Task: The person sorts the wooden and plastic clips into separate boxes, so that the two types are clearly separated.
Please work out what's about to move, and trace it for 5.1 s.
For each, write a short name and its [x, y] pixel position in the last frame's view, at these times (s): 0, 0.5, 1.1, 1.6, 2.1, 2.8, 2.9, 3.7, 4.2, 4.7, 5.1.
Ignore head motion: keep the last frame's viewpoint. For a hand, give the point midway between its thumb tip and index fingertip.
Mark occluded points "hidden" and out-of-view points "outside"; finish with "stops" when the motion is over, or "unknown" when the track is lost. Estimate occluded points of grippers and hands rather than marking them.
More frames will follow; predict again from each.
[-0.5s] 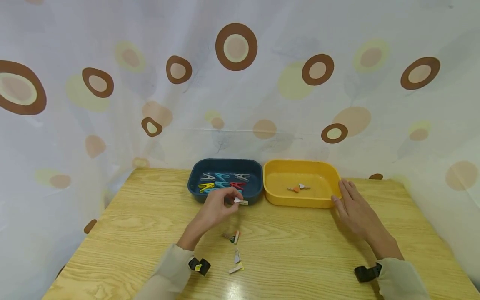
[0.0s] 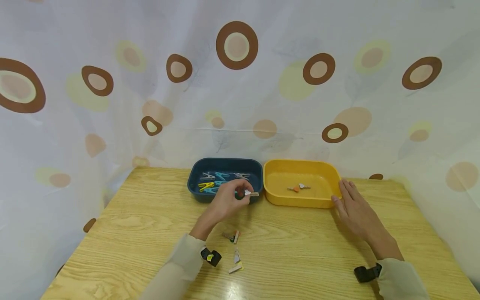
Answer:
wooden clip with white heart: [251, 193] [265, 182] [279, 174] [288, 171] [293, 172] [293, 175] [293, 176] [290, 181] stops
left hand: [256, 193] [270, 181] [284, 175] [293, 172] [297, 172] [297, 175] [297, 177] [296, 173] [292, 173] [284, 175] [270, 185]

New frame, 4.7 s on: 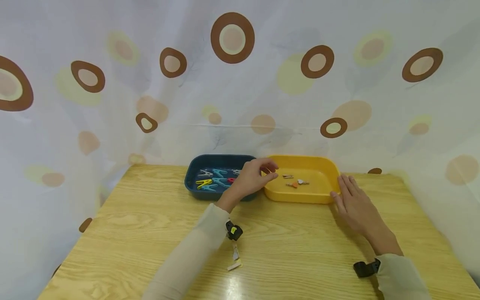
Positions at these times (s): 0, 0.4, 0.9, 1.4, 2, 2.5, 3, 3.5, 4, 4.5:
wooden clip with green heart: hidden [229, 234] [229, 234] [229, 234] [229, 234] [229, 235] [230, 232] [232, 220] [230, 213] [232, 214]
left hand: [282, 171] [268, 182] [250, 198] [240, 210] [236, 224] [233, 230] [233, 227] [235, 217] [232, 209] [233, 208]

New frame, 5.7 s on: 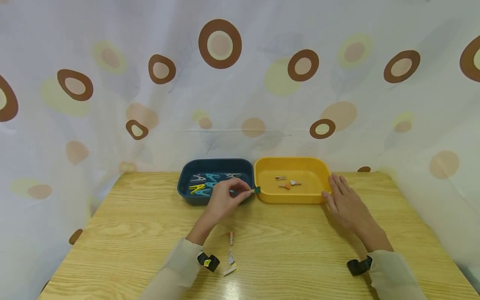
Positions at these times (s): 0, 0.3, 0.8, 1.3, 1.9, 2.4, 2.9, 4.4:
wooden clip with green heart: [255, 191] [267, 184] [285, 179] [302, 179] [310, 180] [309, 184] [308, 191] [307, 191]
left hand: [256, 190] [267, 185] [284, 180] [300, 178] [308, 179] [308, 182] [307, 182] [278, 190]

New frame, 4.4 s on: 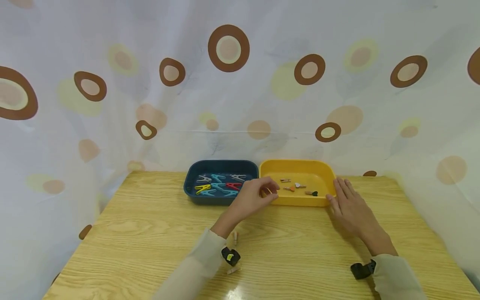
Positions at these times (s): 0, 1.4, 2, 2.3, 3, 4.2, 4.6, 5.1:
wooden clip with orange heart: [235, 238] [235, 238] [233, 234] [232, 230] [235, 228] [244, 215] [255, 199] [265, 182]
left hand: [283, 192] [242, 233] [240, 233] [237, 229] [241, 223] [249, 213] [258, 198] [268, 182]

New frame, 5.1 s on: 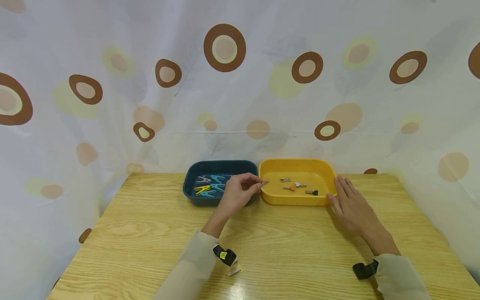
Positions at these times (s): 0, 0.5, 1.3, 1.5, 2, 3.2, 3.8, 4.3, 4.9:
wooden clip with orange heart: [264, 182] [284, 174] [299, 177] [300, 175] [302, 174] [301, 181] stops
left hand: [268, 183] [285, 174] [300, 178] [302, 176] [304, 174] [302, 174] [295, 178] [279, 190] [260, 209]

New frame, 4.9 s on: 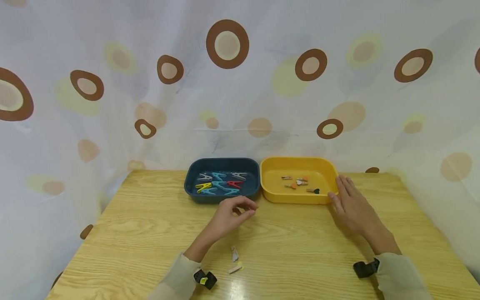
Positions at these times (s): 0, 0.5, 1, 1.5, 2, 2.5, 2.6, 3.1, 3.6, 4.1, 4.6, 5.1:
wooden clip with white heart: [235, 255] [235, 255] [235, 255] [235, 256] [240, 251] [242, 244] [241, 242] [240, 232] [239, 230] [245, 224] [258, 206] [276, 187]
left hand: [261, 207] [246, 225] [241, 239] [241, 246] [243, 245] [243, 239] [243, 238] [242, 230] [242, 227] [247, 221] [260, 205] [276, 185]

